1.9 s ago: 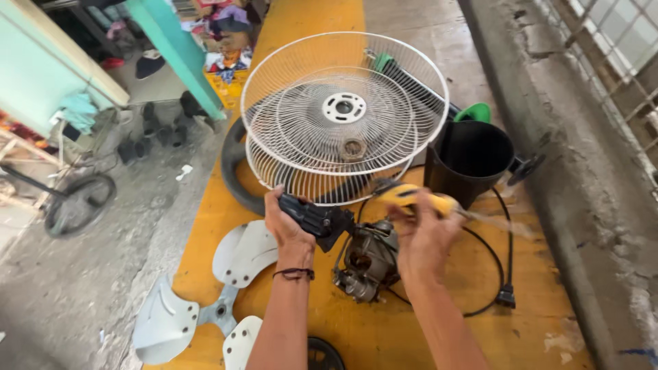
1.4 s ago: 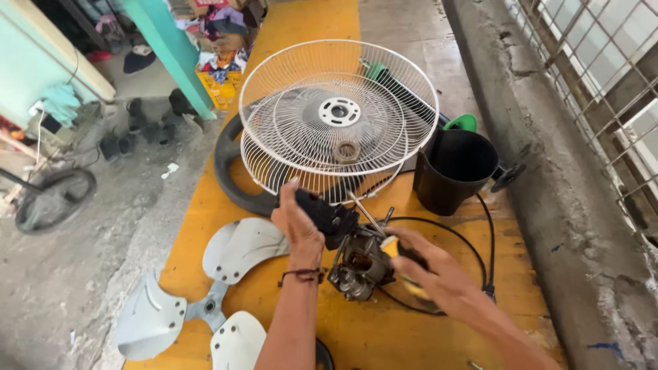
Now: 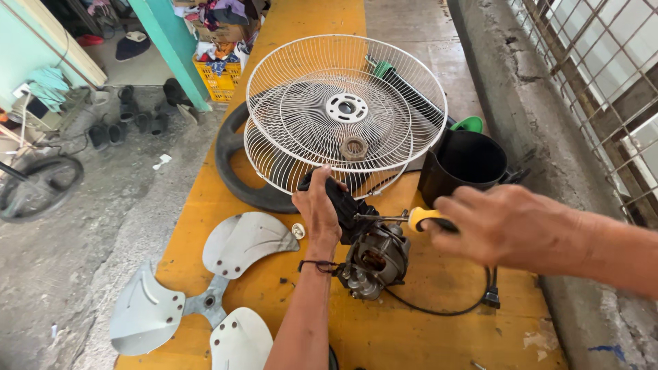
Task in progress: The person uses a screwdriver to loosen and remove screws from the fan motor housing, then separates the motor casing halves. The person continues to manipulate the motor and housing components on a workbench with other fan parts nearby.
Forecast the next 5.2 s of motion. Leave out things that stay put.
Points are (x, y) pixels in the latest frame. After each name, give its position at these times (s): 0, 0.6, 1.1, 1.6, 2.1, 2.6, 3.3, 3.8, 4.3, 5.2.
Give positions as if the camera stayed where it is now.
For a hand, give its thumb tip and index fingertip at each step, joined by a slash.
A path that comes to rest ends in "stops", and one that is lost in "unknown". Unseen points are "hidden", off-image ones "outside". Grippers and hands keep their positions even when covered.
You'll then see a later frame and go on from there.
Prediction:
yellow and black screwdriver: (422, 219) (428, 203) (459, 209) (463, 207) (464, 205) (466, 210) (473, 234) (484, 244) (477, 239) (484, 273)
fan motor with black neck bracket: (363, 241) (364, 232) (384, 229) (386, 228) (387, 227) (385, 227) (383, 232) (386, 237) (388, 238) (388, 242)
left hand: (325, 167)/(334, 173) (332, 164)/(341, 174) (363, 164)/(367, 172) (376, 162)/(381, 173) (380, 162)/(385, 174) (383, 163)/(386, 171) (378, 166)/(381, 174) (385, 172)/(387, 180) (387, 172)/(385, 179) (391, 179)/(392, 186)
right hand: (471, 232)/(439, 224) (454, 220)/(435, 189) (484, 221)/(453, 192) (477, 217)/(460, 193) (468, 217)/(458, 192) (488, 217)/(477, 194) (472, 226)/(485, 249) (494, 234)/(502, 257) (506, 270)/(499, 234) (496, 292)/(491, 257)

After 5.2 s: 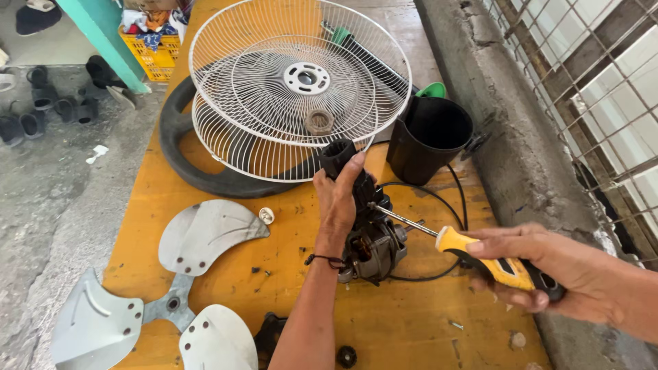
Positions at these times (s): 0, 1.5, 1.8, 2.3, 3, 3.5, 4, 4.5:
yellow and black screwdriver: (460, 245) (465, 234) (465, 240) (442, 244) (427, 254) (431, 276) (397, 323) (397, 323)
fan motor with black neck bracket: (363, 224) (372, 224) (371, 225) (355, 205) (356, 209) (354, 207) (363, 205) (349, 200)
left hand: (361, 158)/(362, 165) (365, 159)/(366, 165) (365, 158)/(362, 163) (360, 146)/(357, 151) (362, 153)/(359, 156) (359, 154)/(357, 157) (374, 151)/(365, 138) (366, 135)/(366, 143)
right hand: (473, 263)/(464, 228) (484, 259)/(468, 209) (468, 250)/(454, 234) (448, 262)/(423, 229) (428, 280)/(429, 250) (439, 303)/(431, 250) (359, 268)/(396, 207) (326, 208)/(367, 173)

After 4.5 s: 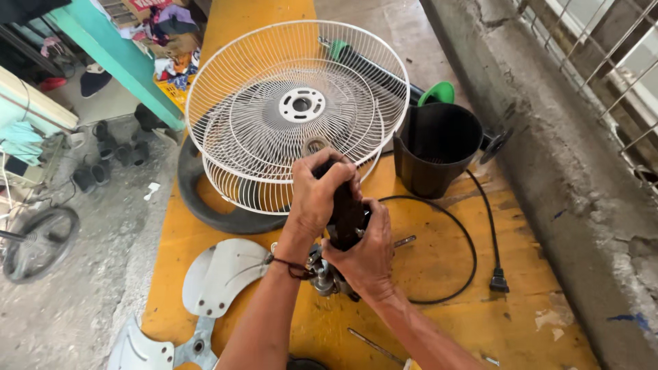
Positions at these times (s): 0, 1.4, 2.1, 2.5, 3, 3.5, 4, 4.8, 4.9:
yellow and black screwdriver: (408, 365) (408, 365) (408, 365) (408, 365) (408, 365) (408, 365) (408, 365) (443, 326) (458, 307)
fan motor with black neck bracket: (344, 234) (356, 242) (348, 244) (351, 240) (350, 247) (347, 246) (349, 246) (343, 257) (349, 260)
left hand: (349, 166)/(353, 173) (349, 173)/(348, 178) (361, 153)/(362, 169) (337, 157)/(337, 164) (338, 154)/(343, 163) (337, 148)/(340, 159) (331, 151)/(336, 163) (341, 171)/(345, 180) (359, 178)/(360, 184)
right hand: (328, 241)/(365, 200) (333, 248)/(359, 211) (328, 253)/(351, 210) (333, 248)/(355, 208) (327, 249)/(353, 206) (325, 255)/(348, 208) (323, 257)/(348, 210) (469, 362)/(469, 317) (490, 354)/(488, 307)

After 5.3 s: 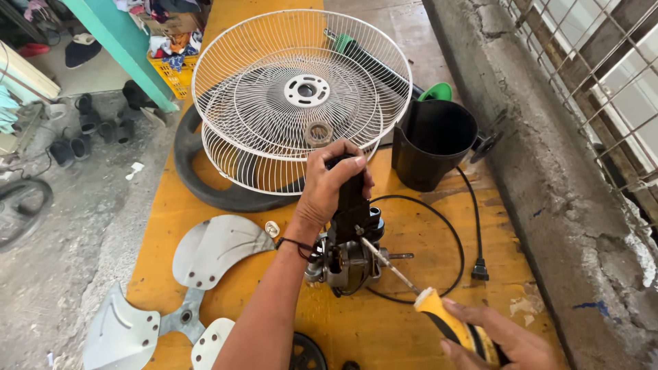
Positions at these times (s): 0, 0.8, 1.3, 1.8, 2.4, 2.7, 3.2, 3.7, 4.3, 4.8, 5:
yellow and black screwdriver: (432, 305) (432, 305) (410, 304) (422, 306) (430, 308) (429, 312) (412, 322) (417, 315) (425, 309) stops
left hand: (360, 159)/(362, 165) (367, 159)/(370, 163) (367, 155)/(365, 160) (351, 168)/(353, 170) (344, 176)/(347, 177) (345, 180)/(349, 180) (346, 179)/(351, 177) (341, 183)/(345, 184) stops
right hand: (448, 343)/(449, 303) (451, 335)/(440, 291) (421, 338)/(428, 302) (439, 334)/(423, 310) (460, 338)/(436, 330) (449, 329)/(457, 300) (443, 338)/(407, 338) (448, 328)/(440, 318) (459, 326)/(435, 324) (439, 331)/(429, 328) (452, 328)/(433, 320)

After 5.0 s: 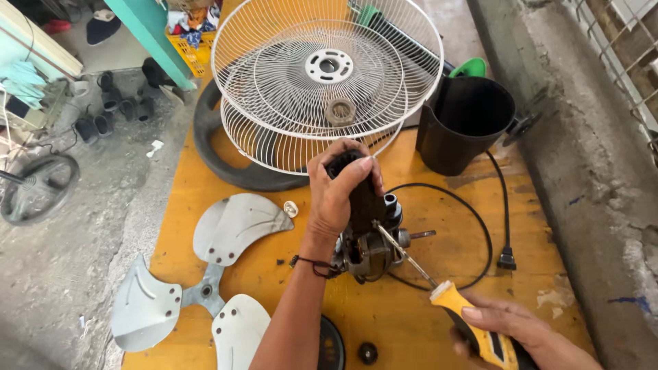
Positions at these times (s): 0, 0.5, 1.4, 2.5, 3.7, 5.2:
yellow and black screwdriver: (448, 298) (449, 283) (444, 297) (435, 304) (437, 302) (442, 292)
right hand: (475, 317)/(453, 308) (462, 312)/(460, 270) (465, 334)/(453, 287) (453, 322)/(435, 303) (468, 307)/(449, 300) (467, 309)/(461, 284)

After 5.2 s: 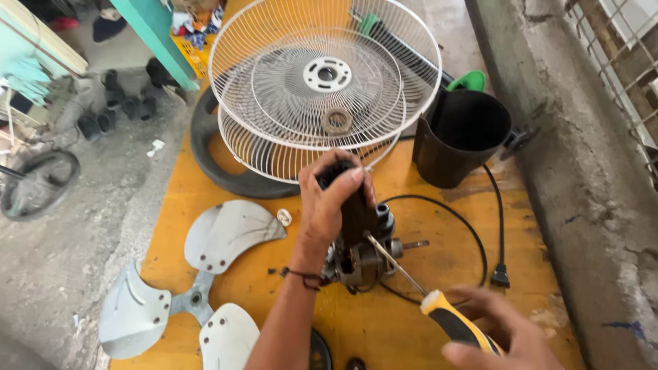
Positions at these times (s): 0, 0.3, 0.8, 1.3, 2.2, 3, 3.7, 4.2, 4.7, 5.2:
yellow and black screwdriver: (438, 306) (441, 313) (448, 305) (434, 312) (440, 299) (428, 298) (428, 293) (433, 284) (419, 303) (434, 294)
left hand: (359, 170)/(362, 167) (359, 173)/(363, 171) (362, 178)/(363, 174) (358, 177)/(361, 173) (355, 171)/(357, 170) (307, 158)/(341, 163) (316, 153)/(348, 163) (319, 155)/(350, 168) (333, 157)/(353, 167) (333, 160)/(353, 167)
right hand: (462, 326)/(457, 299) (458, 327)/(461, 293) (459, 324)/(468, 287) (448, 329)/(440, 303) (447, 336)/(450, 298) (439, 308)/(452, 275) (440, 296)/(451, 260) (444, 301)/(456, 266) (425, 319)/(412, 307) (444, 311)/(451, 277)

